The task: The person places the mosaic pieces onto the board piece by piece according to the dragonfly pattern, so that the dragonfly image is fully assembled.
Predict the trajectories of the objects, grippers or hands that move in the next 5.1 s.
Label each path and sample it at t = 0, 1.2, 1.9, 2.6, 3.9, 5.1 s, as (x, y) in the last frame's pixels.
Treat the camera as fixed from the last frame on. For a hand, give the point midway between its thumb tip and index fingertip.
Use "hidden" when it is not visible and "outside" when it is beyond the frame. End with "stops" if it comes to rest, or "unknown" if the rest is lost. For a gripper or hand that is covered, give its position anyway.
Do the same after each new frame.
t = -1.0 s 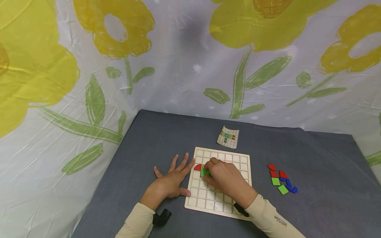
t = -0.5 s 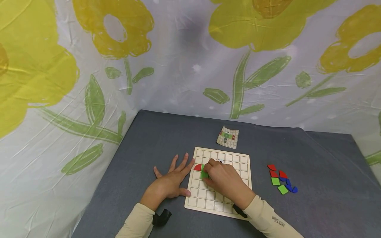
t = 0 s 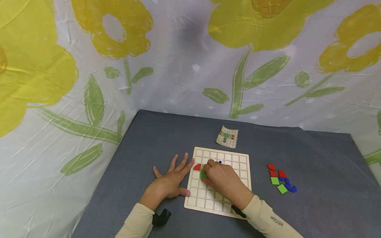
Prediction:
red quarter-circle tile: (271, 167) (271, 167) (271, 167) (271, 167) (273, 166) (241, 156)
right hand: (200, 177) (210, 172) (246, 164) (263, 167) (266, 168) (237, 159)

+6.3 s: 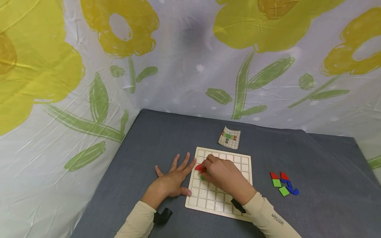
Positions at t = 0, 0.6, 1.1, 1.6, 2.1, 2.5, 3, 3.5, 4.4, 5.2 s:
red quarter-circle tile: (202, 169) (197, 174) stops
right hand: (198, 171) (194, 171) (193, 173) (194, 173) (194, 174) (197, 173) (217, 164) (240, 164) (267, 176) (268, 185)

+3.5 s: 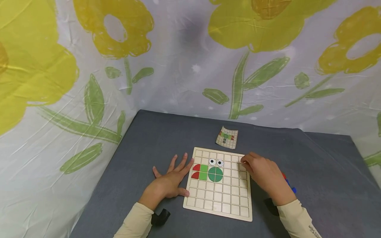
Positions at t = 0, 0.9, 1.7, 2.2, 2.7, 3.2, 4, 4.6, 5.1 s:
light green square tile: (274, 182) (274, 182) (273, 182) (271, 185) (266, 183) (252, 176) (234, 172) (228, 172) (228, 171)
right hand: (237, 164) (265, 175) (265, 184) (263, 185) (258, 182) (246, 176) (227, 172) (222, 171) (221, 172)

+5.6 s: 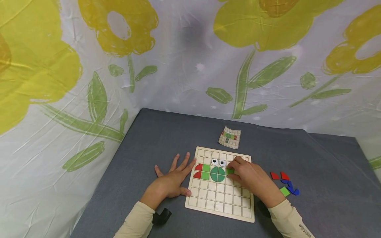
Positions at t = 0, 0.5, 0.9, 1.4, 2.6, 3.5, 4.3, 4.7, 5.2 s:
red quarter-circle tile: (274, 176) (274, 176) hidden hidden (276, 175) (273, 174) (257, 172) (249, 172) (242, 173)
right hand: (223, 173) (226, 172) (240, 170) (256, 174) (266, 177) (265, 174) (249, 171) (241, 172) (235, 172)

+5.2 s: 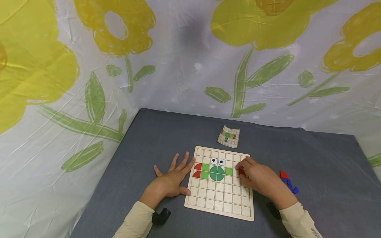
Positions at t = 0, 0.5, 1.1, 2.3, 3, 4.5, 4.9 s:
light green square tile: (284, 191) (284, 191) (284, 191) hidden hidden (277, 187) (257, 180)
right hand: (234, 171) (230, 171) (229, 172) (229, 172) (240, 169) (270, 185) (250, 179)

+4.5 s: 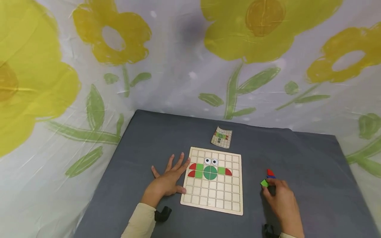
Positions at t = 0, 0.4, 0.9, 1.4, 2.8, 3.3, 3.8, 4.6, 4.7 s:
light green square tile: (264, 184) (246, 178) (226, 179) (222, 178) stops
right hand: (258, 182) (240, 178) (222, 177) (218, 178) (218, 177) (240, 170) (266, 169) (264, 171) (263, 172)

